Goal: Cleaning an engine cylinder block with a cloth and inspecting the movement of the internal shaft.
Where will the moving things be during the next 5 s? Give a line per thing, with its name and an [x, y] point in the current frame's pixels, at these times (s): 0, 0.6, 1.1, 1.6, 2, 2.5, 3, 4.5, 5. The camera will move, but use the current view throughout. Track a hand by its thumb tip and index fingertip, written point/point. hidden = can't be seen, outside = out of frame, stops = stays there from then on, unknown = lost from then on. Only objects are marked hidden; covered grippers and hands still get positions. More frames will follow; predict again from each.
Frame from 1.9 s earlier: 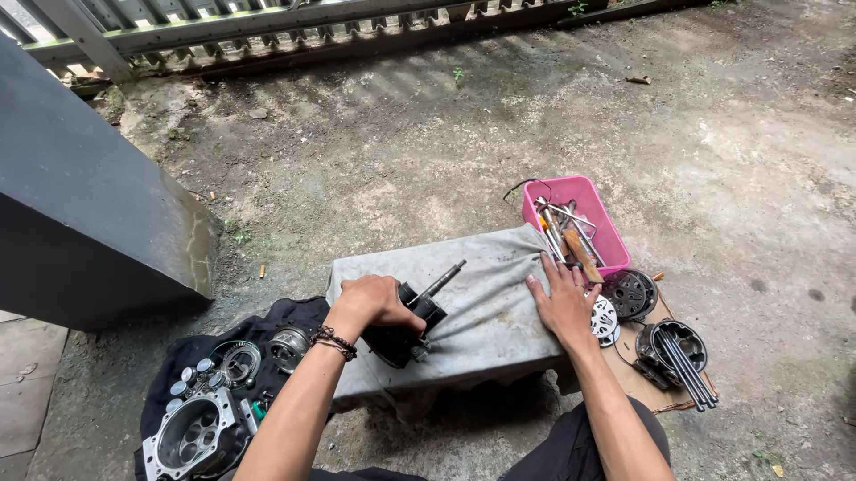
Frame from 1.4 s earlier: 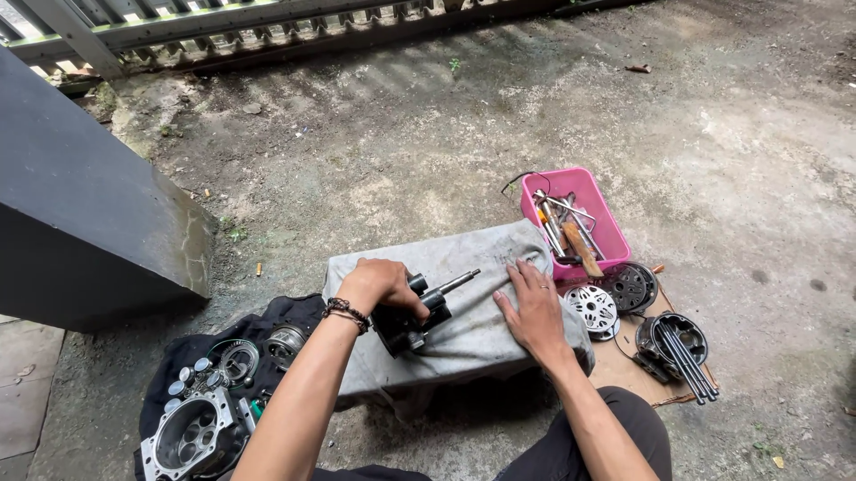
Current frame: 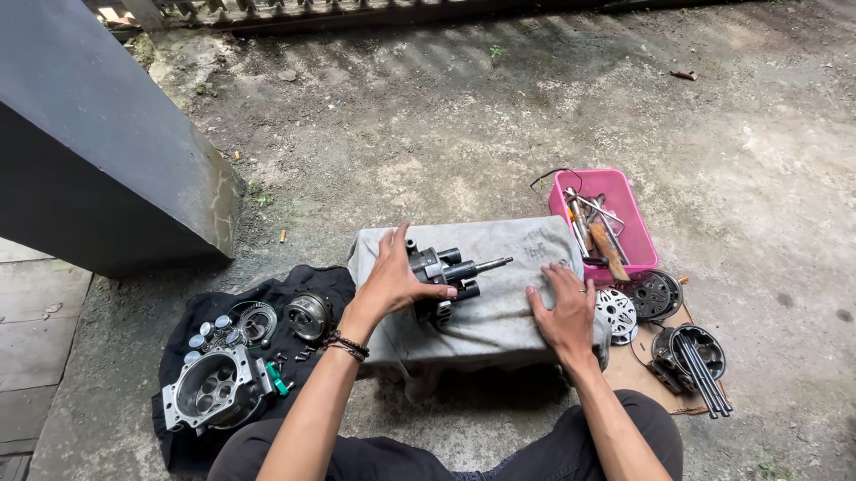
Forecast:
left hand: [458, 293]/[410, 222] [436, 288]/[404, 256] [434, 313]/[401, 271] [438, 320]/[403, 281] [428, 311]/[414, 291] [443, 329]/[407, 266] [427, 323]/[407, 282] [312, 338]/[309, 341] [300, 340]/[302, 342]
right hand: [529, 290]/[541, 270] [485, 274]/[480, 279] [473, 282]/[480, 287] [484, 276]/[485, 270] [483, 287]/[481, 277] [486, 294]/[485, 278] [502, 301]/[513, 265] [538, 281]/[533, 292] [538, 290]/[533, 301]

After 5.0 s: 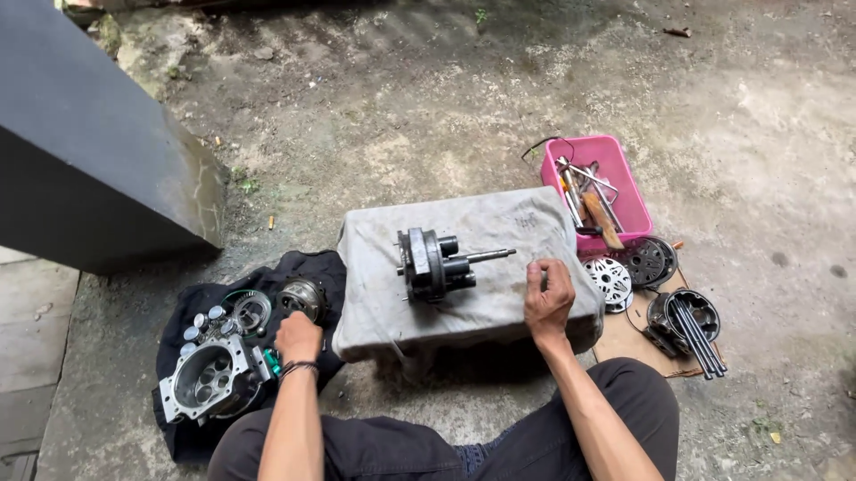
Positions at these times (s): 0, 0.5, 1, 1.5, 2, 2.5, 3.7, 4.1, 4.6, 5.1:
dark metal engine block with protruding shaft: [435, 263] [435, 263] [435, 263] [444, 262] [455, 259] stops
small scrap of sandpaper: hidden hidden [507, 254] [505, 260] [501, 248] [513, 228] [503, 248] [495, 246] [491, 247] hidden
left hand: [301, 326]/[304, 328] [474, 289]/[467, 281] [505, 262]/[506, 256] [451, 248]/[446, 239] [455, 244]/[450, 230] [454, 247]/[449, 234] [453, 251]/[454, 240] [451, 253]/[455, 245] [440, 254]/[455, 230] [443, 257]/[459, 229]
right hand: [535, 262]/[531, 273] [501, 291]/[495, 269] [510, 262]/[504, 257] [510, 258]/[510, 257] [499, 247]/[504, 243] [515, 229]/[515, 222] [503, 245]/[504, 247] [496, 247]/[496, 246] [493, 247]/[493, 246] [469, 257]/[468, 256]

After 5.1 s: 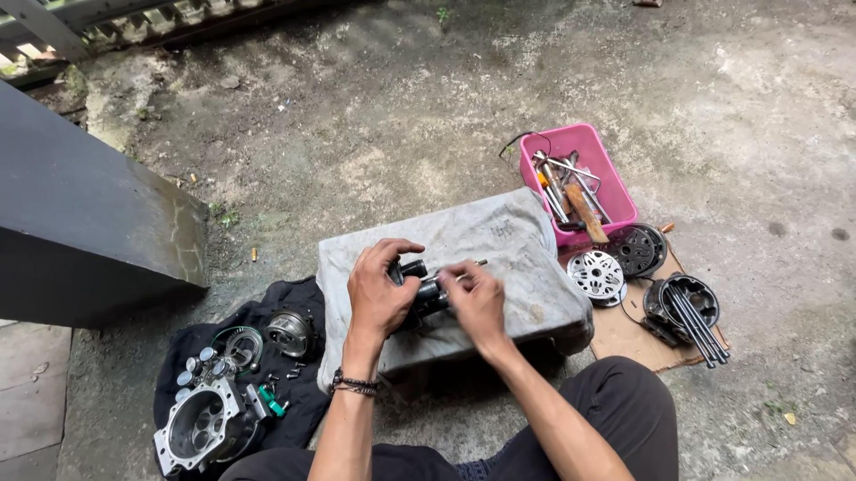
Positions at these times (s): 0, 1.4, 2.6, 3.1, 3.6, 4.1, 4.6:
small scrap of sandpaper: hidden hidden [456, 267] [472, 253] [448, 269] hidden hidden
right hand: [442, 277]/[440, 275] [445, 273]/[445, 272] [456, 272]/[459, 266] [474, 258]/[474, 254] [448, 275]/[449, 270] [455, 264]/[456, 261] [482, 260]/[485, 256]

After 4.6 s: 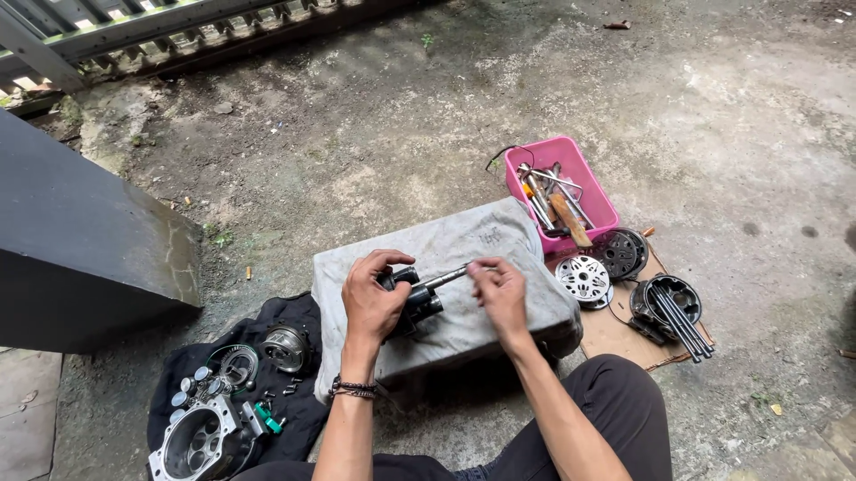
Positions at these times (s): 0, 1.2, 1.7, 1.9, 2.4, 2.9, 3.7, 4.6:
dark metal engine block with protruding shaft: [409, 297] [411, 297] [413, 295] [409, 295] [396, 298] [392, 295] [386, 300] [403, 290]
small scrap of sandpaper: hidden hidden [444, 276] [500, 250] [475, 266] [465, 258] [464, 263] [462, 269]
left hand: [402, 287]/[414, 265] [405, 288]/[417, 265] [405, 287]/[416, 264] [401, 286]/[411, 263] [398, 289]/[368, 253] [402, 310]/[369, 266] [394, 256]/[379, 266] [402, 253]/[397, 261]
right hand: [470, 267]/[473, 264] [458, 273]/[456, 265] [445, 280]/[447, 271] [503, 254]/[506, 247] [479, 269]/[473, 266] [466, 258]/[462, 263] [465, 266]/[465, 277] [461, 273]/[468, 255]

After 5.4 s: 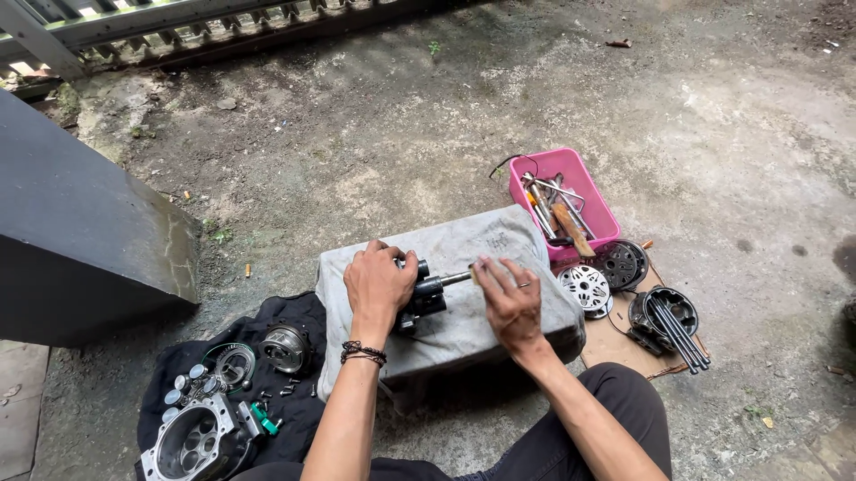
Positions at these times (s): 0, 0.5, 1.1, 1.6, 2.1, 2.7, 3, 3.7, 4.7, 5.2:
small scrap of sandpaper: [473, 270] hidden hidden [460, 274] [460, 274] [461, 274] [464, 272] [491, 264] hidden hidden
left hand: [412, 254]/[405, 263] [414, 258]/[402, 262] [415, 259]/[408, 264] [412, 260]/[405, 265] [413, 261]/[405, 266] [405, 261]/[404, 267] [406, 260]/[405, 266] [406, 260]/[405, 265] [426, 260]/[403, 269] [433, 260]/[405, 271]
right hand: [484, 279]/[473, 264] [469, 295]/[460, 260] [464, 302]/[456, 268] [477, 298]/[462, 262] [474, 303]/[461, 264] [471, 284]/[464, 260] [464, 283]/[463, 261] [485, 266]/[485, 263] [468, 314]/[460, 263] [468, 310]/[462, 262]

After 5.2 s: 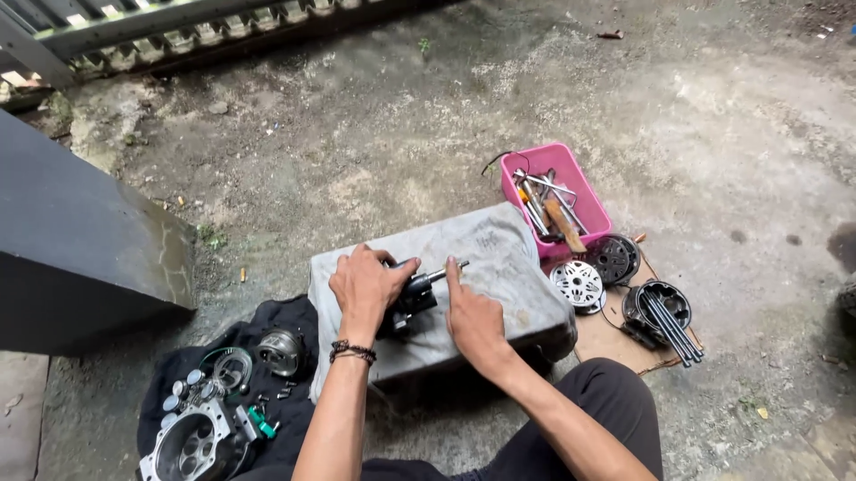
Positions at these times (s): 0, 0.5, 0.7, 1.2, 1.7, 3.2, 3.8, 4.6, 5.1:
small scrap of sandpaper: hidden hidden hidden hidden [441, 271] [471, 263] [470, 259] [449, 255] hidden
left hand: [418, 259]/[392, 270] [419, 259]/[393, 273] [419, 259]/[394, 274] [418, 254]/[392, 269] [415, 260]/[391, 274] [419, 279]/[397, 241] [421, 283]/[391, 265] [421, 263]/[389, 265] [422, 265]/[387, 267]
right hand: [457, 308]/[449, 260] [461, 306]/[452, 259] [459, 306]/[451, 259] [458, 307]/[447, 259] [461, 303]/[447, 258] [475, 266]/[472, 255] [468, 262]/[465, 257] [445, 256]/[447, 252] [445, 256]/[447, 254]

